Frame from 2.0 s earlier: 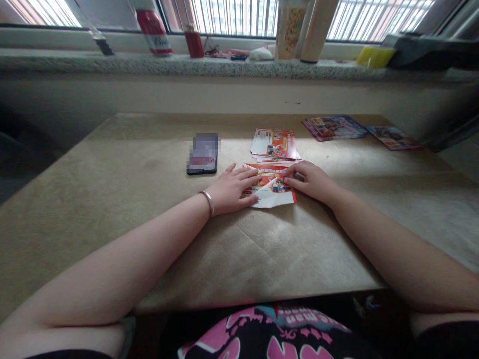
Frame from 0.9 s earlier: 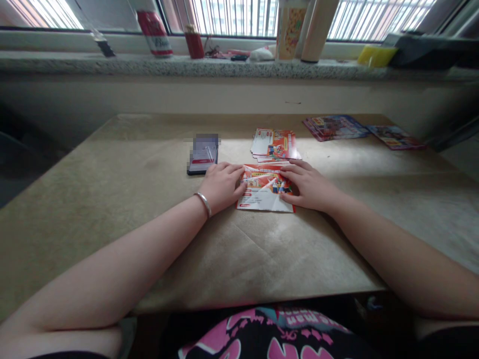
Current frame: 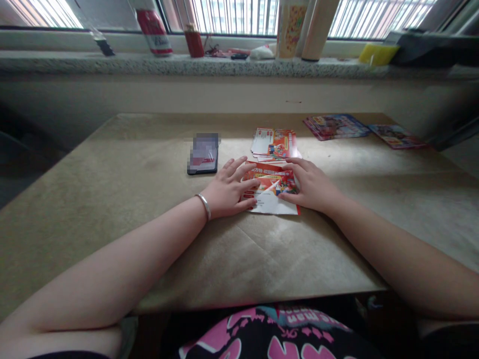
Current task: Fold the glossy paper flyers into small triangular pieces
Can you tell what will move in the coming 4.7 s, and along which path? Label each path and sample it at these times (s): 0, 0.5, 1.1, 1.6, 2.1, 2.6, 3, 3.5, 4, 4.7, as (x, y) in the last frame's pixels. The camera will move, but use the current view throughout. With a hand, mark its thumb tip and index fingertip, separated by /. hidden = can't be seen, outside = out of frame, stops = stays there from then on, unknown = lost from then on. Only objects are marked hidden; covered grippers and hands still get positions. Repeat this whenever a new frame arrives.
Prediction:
red glossy paper flyer: (269, 188) (265, 183) (265, 181) (265, 180) (263, 177) (263, 176) (262, 174) stops
left hand: (256, 202)/(259, 185) (255, 200)/(262, 184) (257, 198)/(264, 187) (260, 217)/(266, 191) (262, 202)/(261, 199) (255, 195)/(254, 197) (253, 186)/(253, 189) (251, 181)/(247, 184) (252, 183)/(254, 176) (252, 190)/(260, 182)
right hand: (281, 194)/(281, 169) (285, 186)/(284, 181) (284, 181)/(281, 181) (288, 179)/(283, 180) (285, 191)/(279, 179) (282, 194)/(277, 191) (283, 191)/(280, 193) (283, 189)/(274, 186) (278, 189)/(270, 188) (278, 185)/(269, 183)

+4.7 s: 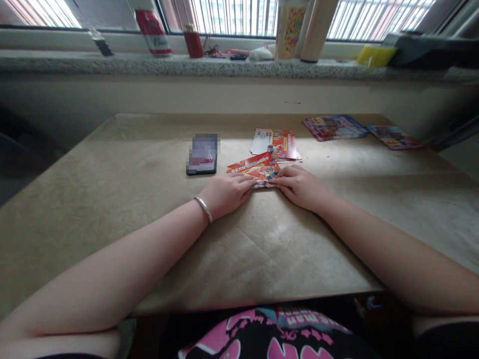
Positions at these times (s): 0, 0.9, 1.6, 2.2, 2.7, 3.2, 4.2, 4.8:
right hand: (277, 186)/(268, 184) (278, 188)/(272, 186) (278, 188)/(273, 186) (281, 186)/(277, 186) (284, 186)/(280, 188) (283, 179)/(277, 179) (286, 180)/(280, 182) (286, 180)/(280, 182)

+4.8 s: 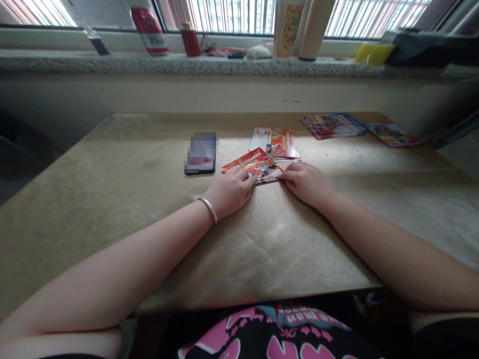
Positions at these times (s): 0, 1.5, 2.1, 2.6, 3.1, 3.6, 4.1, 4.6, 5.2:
left hand: (251, 187)/(258, 179) (263, 195)/(267, 179) (264, 198)/(267, 179) unknown
right hand: (285, 179)/(279, 181) (281, 182)/(270, 182) (288, 182)/(280, 181) (297, 180)/(291, 180) (289, 178)/(280, 179) (279, 185)/(276, 184) (277, 185)/(272, 185) stops

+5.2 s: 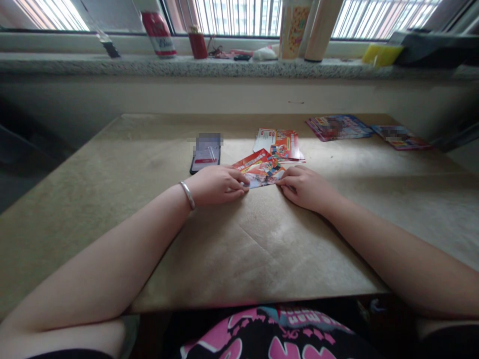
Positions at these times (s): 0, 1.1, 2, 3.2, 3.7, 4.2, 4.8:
red glossy paper flyer: (261, 170) (263, 168) (264, 170) (269, 171) (268, 168) (268, 167) (271, 180)
left hand: (245, 194)/(247, 197) (258, 188)/(264, 181) (261, 188)/(261, 186) (266, 184)/(260, 186) (256, 176)/(253, 178) (258, 177)/(254, 179) (265, 197)/(264, 200)
right hand: (282, 186)/(277, 188) (281, 185)/(275, 184) (277, 185)/(274, 187) (283, 182)/(282, 185) (297, 174)/(295, 176) (302, 170)/(299, 170) (286, 181)/(287, 168)

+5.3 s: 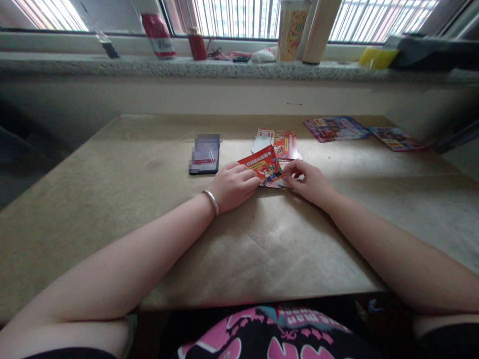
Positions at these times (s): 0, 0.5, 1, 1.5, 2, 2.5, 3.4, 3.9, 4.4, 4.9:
red glossy paper flyer: (266, 169) (266, 168) (267, 172) (267, 173) (267, 174) (266, 173) (268, 178) (270, 186) (265, 182) (264, 175)
left hand: (259, 185)/(256, 185) (253, 178)/(255, 180) (262, 187)/(262, 188) (253, 182)/(253, 184) (249, 180)/(248, 182) (243, 178)/(243, 179) (257, 192)/(264, 189) (249, 195)/(254, 200) (254, 188)/(256, 184) (256, 198)/(261, 179)
right hand: (285, 177)/(285, 175) (276, 184)/(276, 186) (268, 190)/(270, 191) (272, 186)/(273, 190) (278, 187)/(282, 191) (283, 186)/(286, 189) (283, 195)/(282, 196) (293, 180)/(280, 180) (288, 182)/(280, 180) (287, 183)/(278, 182)

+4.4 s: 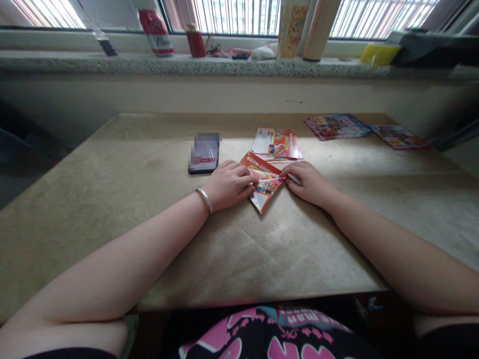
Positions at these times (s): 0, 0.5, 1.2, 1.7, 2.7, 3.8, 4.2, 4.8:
red glossy paper flyer: (265, 182) (264, 174) (271, 176) (277, 179) stops
left hand: (254, 187)/(256, 183) (256, 197)/(261, 178) (252, 188)/(259, 187) (255, 198)/(266, 188) (253, 194)/(268, 183) (260, 202)/(275, 189) (260, 199)/(269, 189) (262, 200)/(268, 188)
right hand: (289, 181)/(281, 179) (287, 182)/(278, 181) (288, 193)/(287, 195) (291, 185)/(296, 188) (290, 180)/(296, 183) (283, 180)/(285, 182) stops

